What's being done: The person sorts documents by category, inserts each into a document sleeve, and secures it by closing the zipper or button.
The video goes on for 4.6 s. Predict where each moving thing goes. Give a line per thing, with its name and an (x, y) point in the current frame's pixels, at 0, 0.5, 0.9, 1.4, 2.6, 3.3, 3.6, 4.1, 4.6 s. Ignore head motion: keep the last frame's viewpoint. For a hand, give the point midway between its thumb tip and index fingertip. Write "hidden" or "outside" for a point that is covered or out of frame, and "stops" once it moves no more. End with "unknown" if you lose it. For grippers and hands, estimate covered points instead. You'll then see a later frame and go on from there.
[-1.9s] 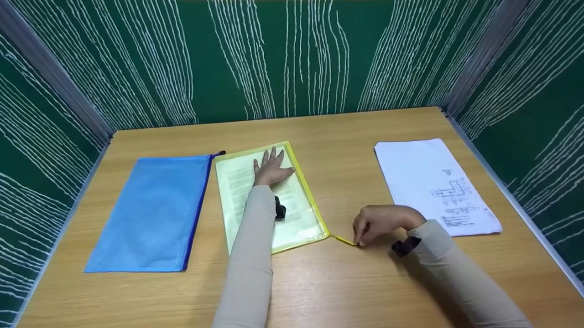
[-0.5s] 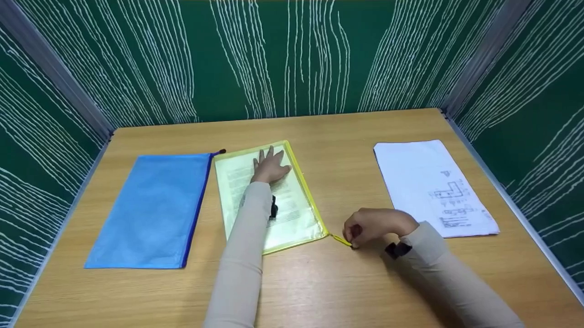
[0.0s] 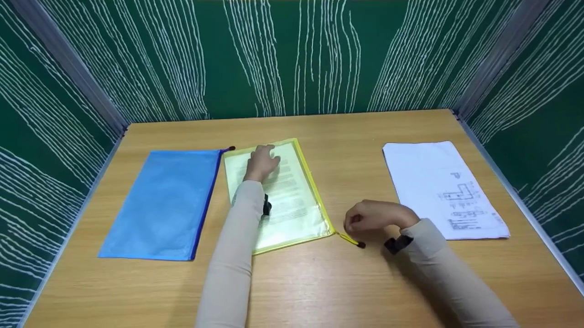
yellow zipper document sleeve: (278, 194) (278, 194) (278, 194) (275, 194) (274, 193) (279, 190) (285, 189) (295, 188) (307, 187)
left hand: (289, 149) (262, 153) (248, 158) (241, 162) (244, 175) (249, 172) (253, 170) (264, 168) (276, 167)
right hand: (360, 228) (344, 190) (339, 171) (327, 173) (321, 176) (327, 177) (332, 177) (344, 176) (356, 174)

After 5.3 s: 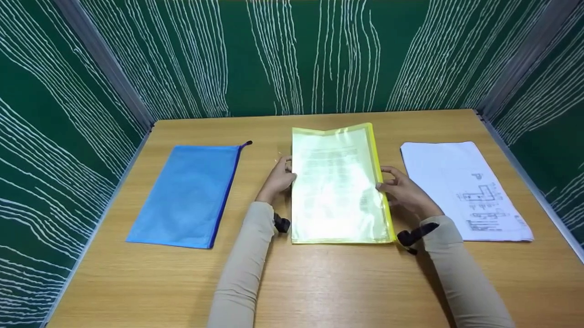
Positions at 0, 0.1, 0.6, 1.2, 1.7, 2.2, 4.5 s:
yellow zipper document sleeve: (338, 184) (339, 184) (349, 185) (362, 187) (367, 188) stops
left hand: (306, 163) (308, 163) (317, 164) (330, 166) (336, 168) (337, 172) (244, 169)
right hand: (387, 175) (389, 174) (400, 173) (412, 174) (417, 177) (417, 181) (489, 184)

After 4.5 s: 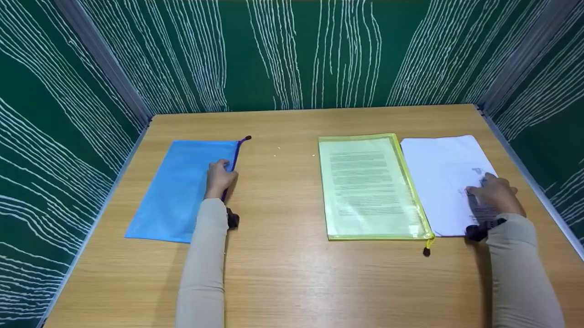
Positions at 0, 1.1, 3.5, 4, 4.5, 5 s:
blue zipper document sleeve: (188, 190) (189, 190) (244, 194) (255, 194) (261, 194) (262, 193)
white paper with technical drawing: (458, 184) (458, 184) (449, 170) (427, 164) (401, 162) (378, 164)
left hand: (244, 165) (244, 166) (294, 166) (303, 165) stops
right hand: (489, 180) (501, 186) (506, 170) (478, 167) (449, 165) (424, 167)

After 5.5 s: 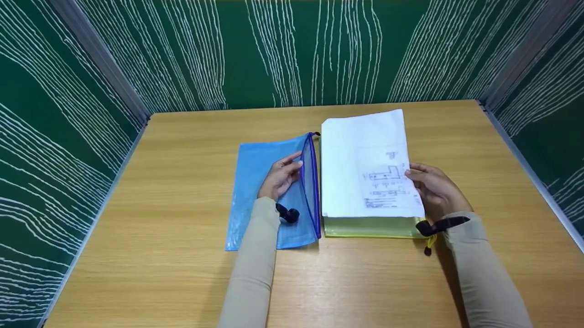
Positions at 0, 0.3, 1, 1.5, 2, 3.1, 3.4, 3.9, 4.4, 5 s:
white paper with technical drawing: (368, 167) (360, 173) (356, 181) (354, 182) (351, 182) (345, 181) (342, 182) (342, 183) (339, 185) (336, 185)
right hand: (414, 168) (408, 170) (405, 173) (402, 173) (398, 173) (389, 175) (387, 177) (387, 178) (383, 180) (378, 181)

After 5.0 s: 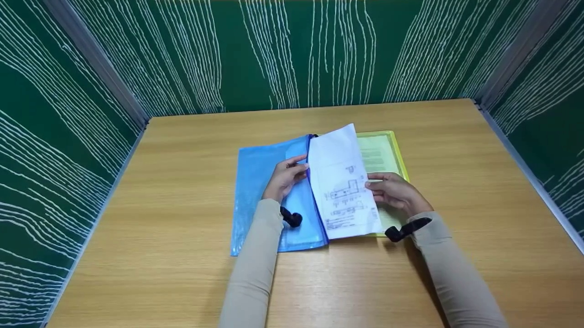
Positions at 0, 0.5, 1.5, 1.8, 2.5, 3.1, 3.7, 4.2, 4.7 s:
white paper with technical drawing: (333, 186) (328, 187) (320, 189) (315, 189) (302, 193) (298, 193) (293, 195) stops
right hand: (374, 181) (367, 181) (352, 183) (347, 184) (339, 186) (335, 188) stops

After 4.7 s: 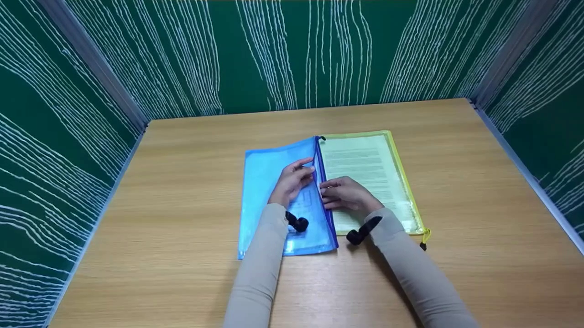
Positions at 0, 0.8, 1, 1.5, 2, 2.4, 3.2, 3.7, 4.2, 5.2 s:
right hand: (332, 188) (346, 176) (352, 170) (356, 153) (350, 147) (342, 140) (335, 144) (340, 144) (341, 147) (343, 157)

